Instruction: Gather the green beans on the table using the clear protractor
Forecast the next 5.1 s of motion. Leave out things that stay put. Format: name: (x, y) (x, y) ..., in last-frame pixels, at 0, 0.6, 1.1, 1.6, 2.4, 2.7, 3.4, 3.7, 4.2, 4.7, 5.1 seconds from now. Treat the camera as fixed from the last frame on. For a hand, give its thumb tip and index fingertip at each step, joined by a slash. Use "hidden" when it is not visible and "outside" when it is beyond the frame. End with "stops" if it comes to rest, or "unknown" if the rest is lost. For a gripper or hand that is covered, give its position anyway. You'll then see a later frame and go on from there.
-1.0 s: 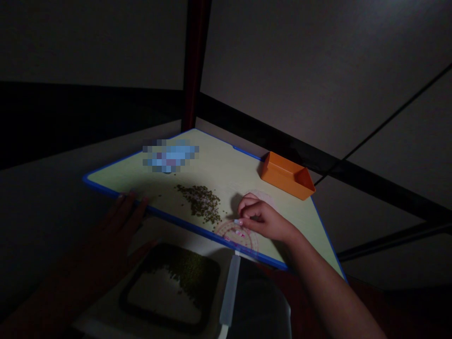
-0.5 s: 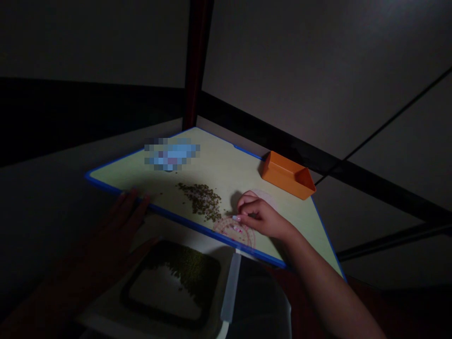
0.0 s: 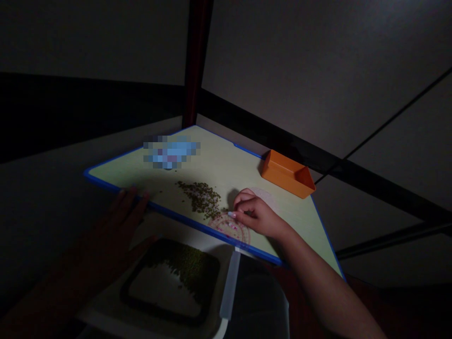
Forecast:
clear pink protractor: (230, 227) (242, 213) (241, 221) (246, 225) (249, 206) (249, 211) (247, 226) (243, 226) (248, 222) (247, 214) (241, 216)
right hand: (231, 217)/(242, 225) (245, 202)/(252, 214) (242, 209)/(252, 221) (245, 214)/(253, 221) (250, 195)/(256, 203) (250, 200)/(258, 210) (245, 214)/(252, 222) (242, 214)/(250, 223) (246, 210)/(254, 220) (248, 202)/(254, 213) (242, 205)/(251, 215)

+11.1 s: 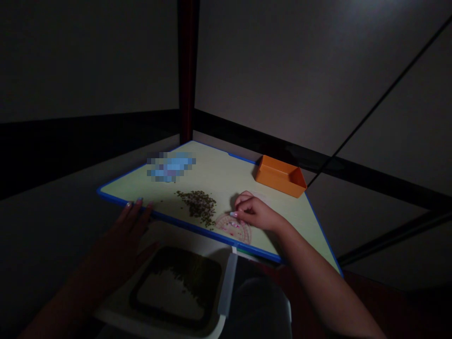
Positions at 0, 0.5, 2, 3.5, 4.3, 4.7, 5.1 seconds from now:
clear pink protractor: (233, 227) (234, 226) (229, 224) (238, 212) (246, 204) (239, 206) (232, 208)
right hand: (232, 216)/(242, 225) (234, 215)/(245, 222) (228, 212)/(240, 219) (239, 201)/(246, 209) (251, 193)/(256, 201) (241, 196)/(246, 200) (231, 197)/(240, 203)

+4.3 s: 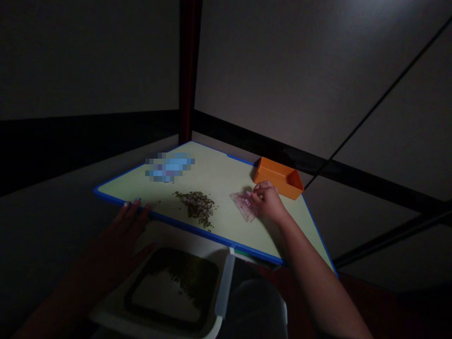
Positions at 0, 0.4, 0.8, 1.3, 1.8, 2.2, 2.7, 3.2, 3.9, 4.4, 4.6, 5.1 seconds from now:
clear pink protractor: (244, 205) (237, 207) (231, 209) (230, 217) (228, 221) (227, 224) (227, 229) (227, 229) (227, 224) (227, 224) stops
right hand: (249, 195)/(254, 203) (239, 198)/(244, 202) (229, 199)/(238, 204) (227, 207)/(235, 210) (224, 212)/(233, 216) (224, 214)/(234, 219) (224, 218)/(234, 223) (224, 218)/(233, 224) (225, 212)/(233, 220) (225, 211)/(233, 219) (224, 213)/(233, 221) (222, 216)/(232, 223)

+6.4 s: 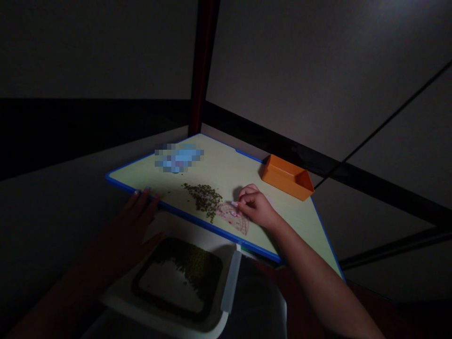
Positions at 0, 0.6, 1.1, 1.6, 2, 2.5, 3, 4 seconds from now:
clear pink protractor: (234, 216) (234, 220) (234, 222) (232, 223) (232, 225) (231, 220) stops

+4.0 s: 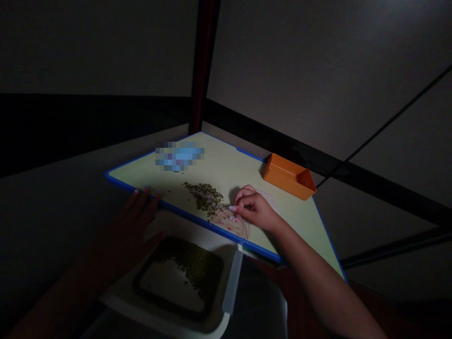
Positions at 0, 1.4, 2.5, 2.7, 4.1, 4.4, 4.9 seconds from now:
clear pink protractor: (230, 221) (227, 222) (241, 215) (243, 219) (238, 219) (238, 221) (237, 223)
right hand: (230, 210)/(239, 218) (226, 212)/(236, 219) (240, 204)/(248, 212) (241, 208)/(249, 215) (236, 208)/(245, 216) stops

